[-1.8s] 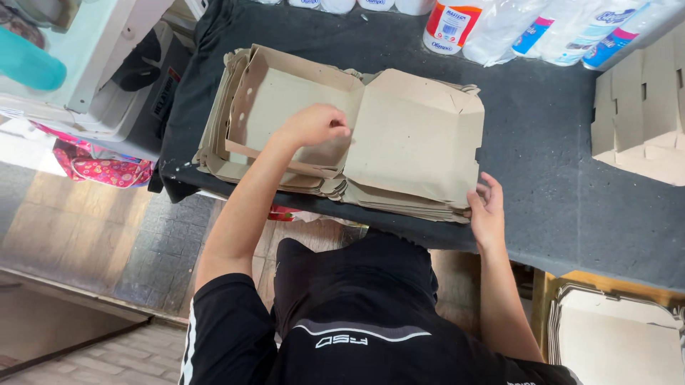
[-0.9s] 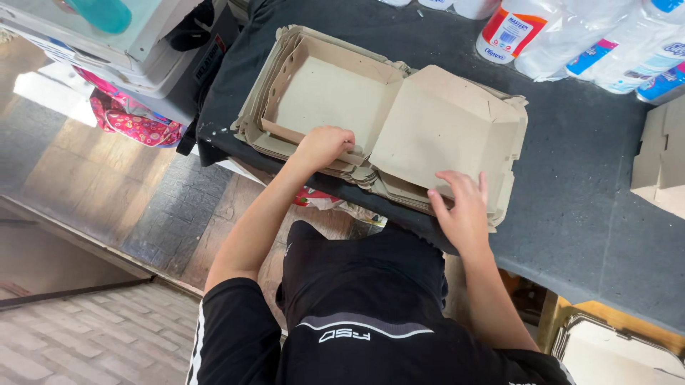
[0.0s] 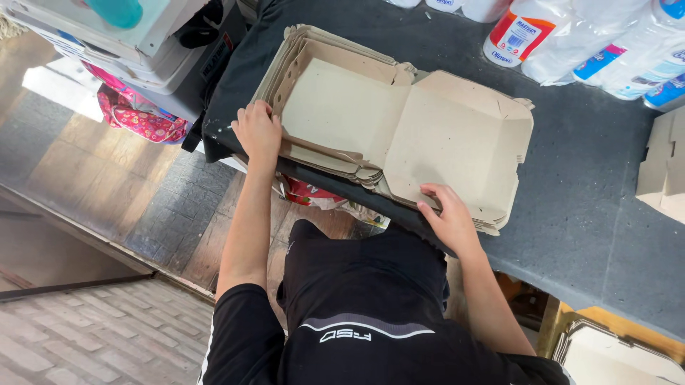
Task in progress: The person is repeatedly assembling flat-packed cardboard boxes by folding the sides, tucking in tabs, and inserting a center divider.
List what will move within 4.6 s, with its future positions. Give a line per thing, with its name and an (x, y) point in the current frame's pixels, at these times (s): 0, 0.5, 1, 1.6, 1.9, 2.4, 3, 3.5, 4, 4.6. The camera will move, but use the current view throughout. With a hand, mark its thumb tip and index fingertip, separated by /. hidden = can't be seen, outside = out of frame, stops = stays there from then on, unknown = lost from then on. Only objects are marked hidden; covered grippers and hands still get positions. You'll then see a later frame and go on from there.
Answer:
brown cardboard clamshell box: (396, 128) (397, 125) (425, 117) (437, 120) (440, 121) (437, 128) (438, 129) (433, 129) stops
left hand: (275, 120)/(269, 116) (305, 98)/(301, 100) (411, 165)/(409, 152) (429, 189)/(434, 179) (430, 193)/(434, 182) (422, 203)/(433, 191) (417, 210)/(431, 199) (409, 213)/(424, 199) stops
right hand: (417, 204)/(421, 190) (416, 205)/(418, 191) (432, 172)/(424, 158) (429, 175)/(429, 164) (426, 176)/(431, 162) (478, 131)/(473, 123) (474, 120)/(478, 106) (475, 118)/(474, 98) (472, 121)/(478, 97) (468, 120)/(470, 93)

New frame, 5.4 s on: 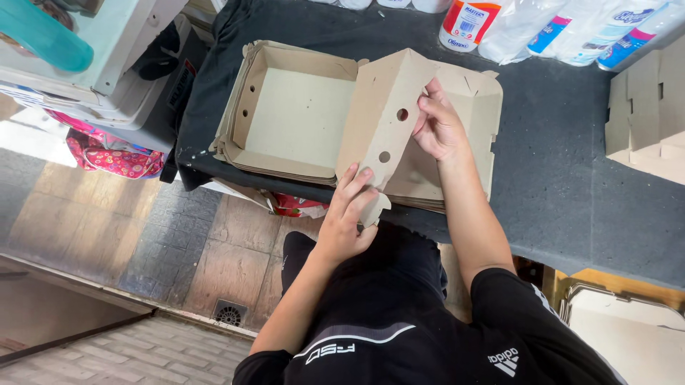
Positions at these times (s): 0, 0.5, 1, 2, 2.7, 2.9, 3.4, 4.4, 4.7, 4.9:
brown cardboard clamshell box: (387, 123) (387, 122) (386, 118) (367, 115) (366, 118) (367, 119) (364, 121) (360, 123) stops
left hand: (369, 215)/(380, 189) (367, 215)/(379, 191) (343, 203)/(357, 179) (302, 191)/(324, 160) (300, 180)/(321, 156) (298, 187)/(314, 155) (285, 191)/(304, 159) (279, 198)/(291, 164) (276, 185)/(277, 156) (255, 167)/(251, 143)
right hand: (418, 101)/(416, 73) (414, 99)/(415, 72) (416, 85)/(411, 44) (387, 13)/(377, 16) (372, 32)/(377, 31) (371, 36)/(378, 33) (395, 25)/(393, 13) (381, 26)/(371, 29) (379, 20)/(380, 12) (362, 50)/(360, 31)

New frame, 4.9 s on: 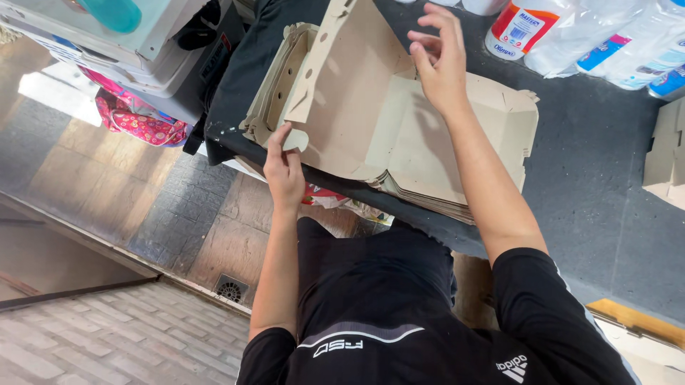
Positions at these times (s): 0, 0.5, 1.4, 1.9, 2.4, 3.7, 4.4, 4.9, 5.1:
left hand: (288, 150)/(288, 126) (266, 139)/(260, 134) (422, 177)/(423, 165) (424, 188)/(428, 169) (426, 186)/(431, 171) (500, 211)/(501, 207) (497, 211)/(497, 207) (507, 208)/(504, 211) (512, 206)/(512, 204)
right hand: (416, 44)/(418, 23) (381, 145)/(374, 134) (473, 190)/(474, 169) (480, 203)/(485, 183) (487, 201)/(489, 185) unknown

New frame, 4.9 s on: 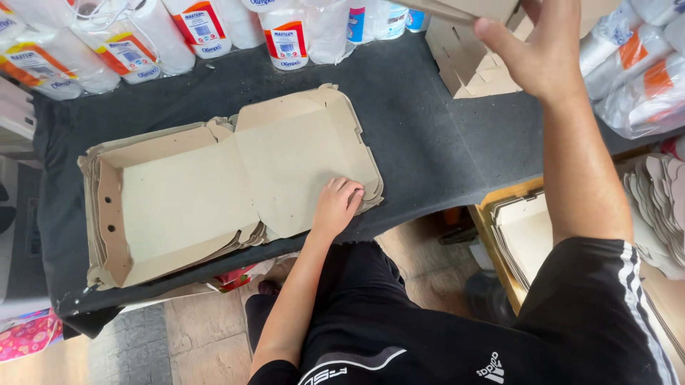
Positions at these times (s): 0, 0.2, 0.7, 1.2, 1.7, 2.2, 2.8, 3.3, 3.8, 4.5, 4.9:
brown cardboard clamshell box: (471, 9) (378, 38) (312, 114) (275, 145) (261, 165) (258, 167) (255, 171) (231, 179) (231, 180) (235, 177) (237, 176)
left hand: (361, 190)/(361, 193) (358, 188)/(359, 187) (321, 194)/(308, 182) (210, 250)/(188, 218) (189, 248)/(168, 236) (267, 224)/(264, 217) (254, 217)/(253, 213) (322, 219)/(318, 205) (335, 210)/(337, 206) (317, 145)/(315, 130) (302, 115)/(311, 113)
right hand: (475, 22)/outside (446, 53)/outside (388, 97)/(384, 61) (404, 68)/(393, 68) (394, 110)/(381, 114) (390, 137)/(372, 139) (383, 161)/(372, 156) (357, 197)/(349, 184) (346, 207)/(342, 190) (364, 205)/(351, 190) (365, 208)/(349, 205)

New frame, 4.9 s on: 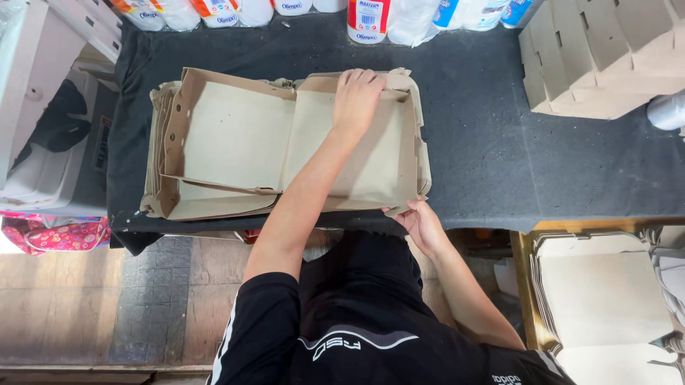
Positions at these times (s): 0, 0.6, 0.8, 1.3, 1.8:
left hand: (369, 92)/(379, 92) (380, 98)/(383, 94) (381, 95)/(384, 92) (295, 85)/(299, 74) (268, 100)/(269, 95)
right hand: (408, 202)/(393, 194) (408, 203)/(399, 185) (408, 201)/(398, 182) (409, 199)/(395, 192) (411, 202)/(402, 183)

